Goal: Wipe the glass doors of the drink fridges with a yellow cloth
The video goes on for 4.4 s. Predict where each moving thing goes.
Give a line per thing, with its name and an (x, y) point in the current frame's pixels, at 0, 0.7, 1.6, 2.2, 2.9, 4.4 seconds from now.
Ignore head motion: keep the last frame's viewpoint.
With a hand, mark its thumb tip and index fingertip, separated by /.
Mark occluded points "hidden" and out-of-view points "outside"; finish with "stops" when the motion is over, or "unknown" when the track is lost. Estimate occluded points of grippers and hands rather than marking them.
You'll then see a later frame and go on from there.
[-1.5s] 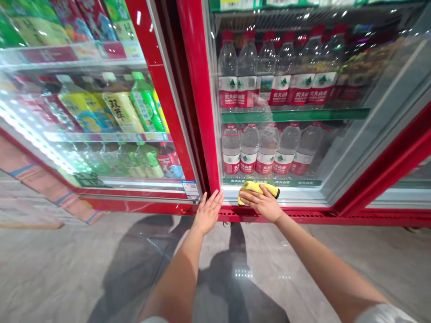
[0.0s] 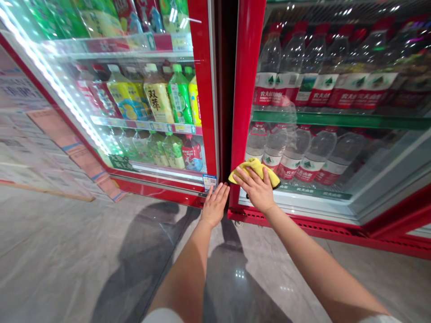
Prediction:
yellow cloth with black trim: (255, 173) (269, 181) (254, 128) outside hidden hidden
left hand: (220, 203)/(229, 188) (223, 194)/(232, 178) (225, 175)/(229, 158) (246, 136)/(244, 109) outside unknown
right hand: (244, 186)/(233, 178) (259, 191)/(246, 184) (243, 148)/(226, 140) (248, 42)/(219, 14) outside unknown

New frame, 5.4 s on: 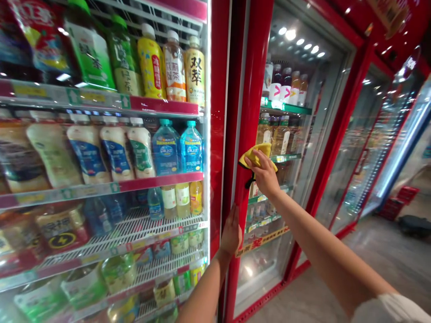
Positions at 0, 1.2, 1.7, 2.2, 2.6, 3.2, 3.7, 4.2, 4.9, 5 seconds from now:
yellow cloth with black trim: (257, 158) (266, 184) (291, 183) (271, 155) (261, 152) (261, 153) (261, 151) (266, 152) (264, 152) (263, 153)
left hand: (235, 225)/(239, 208) (242, 193)/(234, 180) (246, 189)/(237, 183) (242, 191)/(233, 181) (243, 192)/(234, 182) (241, 192)/(233, 180) (241, 193)/(234, 180) (247, 181)/(237, 179) stops
right hand: (255, 169)/(244, 158) (267, 190)/(260, 179) (290, 191)/(285, 177) (272, 163)/(264, 148) (262, 160)/(256, 144) (260, 159)/(252, 145) (260, 159)/(251, 145) (266, 158)/(255, 146) stops

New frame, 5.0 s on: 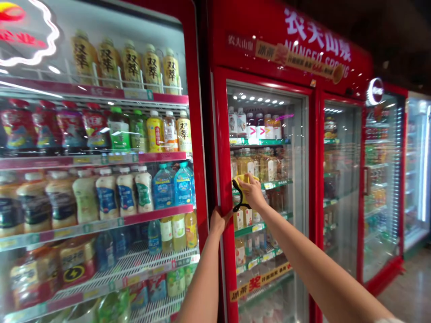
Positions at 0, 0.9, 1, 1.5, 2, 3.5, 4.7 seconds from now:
yellow cloth with black trim: (244, 185) (246, 171) (245, 170) (234, 145) (249, 151) (318, 156) (325, 144)
red-framed glass fridge door: (267, 214) (267, 214) (267, 214) (267, 214) (267, 214) (267, 214) (269, 177)
right hand: (246, 191)/(236, 181) (247, 179)/(237, 172) (245, 176)/(236, 170) (232, 152)/(221, 142) (241, 155)/(242, 141) (310, 165)/(302, 160) (322, 151)/(320, 140)

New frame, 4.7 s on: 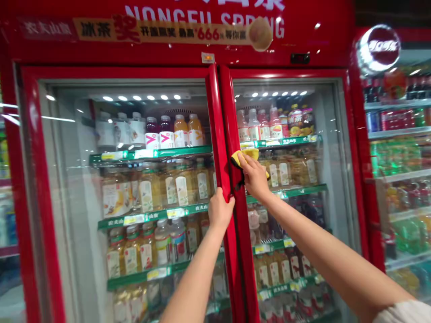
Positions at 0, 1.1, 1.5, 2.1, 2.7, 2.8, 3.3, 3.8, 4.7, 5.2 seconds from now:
yellow cloth with black trim: (247, 161) (253, 193) (216, 206) outside hidden hidden hidden hidden hidden hidden
red-framed glass fridge door: (138, 220) (127, 255) (30, 322) hidden hidden hidden hidden hidden hidden hidden
left hand: (229, 197)/(226, 194) (222, 239)/(212, 246) unknown
right hand: (246, 172)/(236, 155) (250, 198)/(242, 184) (222, 217)/(211, 197) outside unknown

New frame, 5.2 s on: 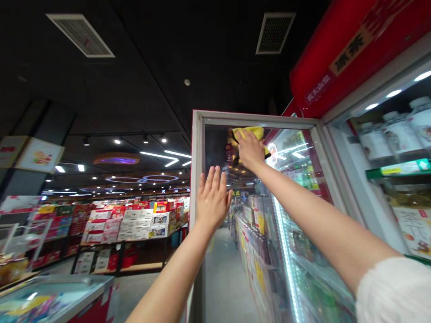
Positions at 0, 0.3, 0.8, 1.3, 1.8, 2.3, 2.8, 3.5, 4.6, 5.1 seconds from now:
yellow cloth with black trim: (248, 138) (263, 138) (274, 145) (274, 141) (294, 133) (310, 130) (315, 145) (261, 146) (226, 148) (249, 162)
red-framed glass fridge door: (269, 233) (269, 231) (268, 232) (255, 219) (251, 205) (254, 203) (252, 205) (270, 228) (269, 241) (273, 245)
left hand: (232, 191)/(227, 174) (253, 199)/(248, 180) (281, 206)/(275, 185) (290, 196)/(281, 179) (290, 194)/(286, 176) (288, 198)/(285, 177) (290, 200)/(286, 177) (242, 209)/(245, 195) (218, 230)/(226, 209) (219, 222)/(215, 198)
right hand: (243, 143)/(239, 131) (250, 142)/(247, 129) (265, 149)/(262, 135) (273, 145)/(263, 132) (292, 137)/(281, 126) (300, 135)/(295, 123) (305, 148)/(301, 137) (254, 152)/(243, 143) (217, 161)/(207, 153) (235, 171)/(226, 158)

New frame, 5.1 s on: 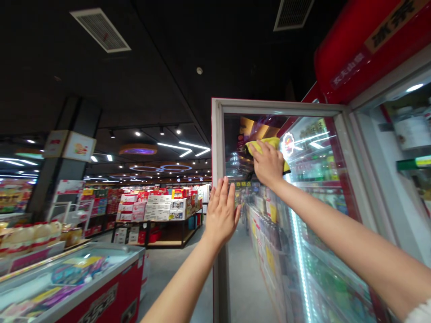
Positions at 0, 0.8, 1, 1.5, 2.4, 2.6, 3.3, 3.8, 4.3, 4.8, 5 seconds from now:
yellow cloth with black trim: (266, 151) (278, 149) (263, 156) (285, 147) (307, 145) (321, 148) (338, 149) (341, 156) (324, 156) (308, 164) (304, 156)
red-framed glass fridge door: (288, 224) (287, 225) (285, 222) (286, 221) (278, 211) (270, 205) (276, 208) (274, 205) (274, 205) (286, 220) (287, 224)
left hand: (238, 204)/(234, 183) (245, 195)/(240, 175) (249, 191)/(249, 172) (262, 189)/(265, 170) (291, 172)/(292, 153) (303, 171)/(299, 149) (303, 177)/(294, 149) (301, 179)/(295, 148) (301, 180)/(296, 148) (273, 188)/(281, 158) (262, 190)/(269, 164)
right hand: (252, 159)/(243, 147) (265, 152)/(256, 142) (260, 163)/(248, 152) (278, 153)/(270, 139) (300, 150)/(291, 136) (313, 149)/(308, 134) (327, 153)/(320, 140) (334, 159)/(326, 145) (319, 159)/(310, 147) (298, 168)/(288, 155) (292, 163)/(285, 149)

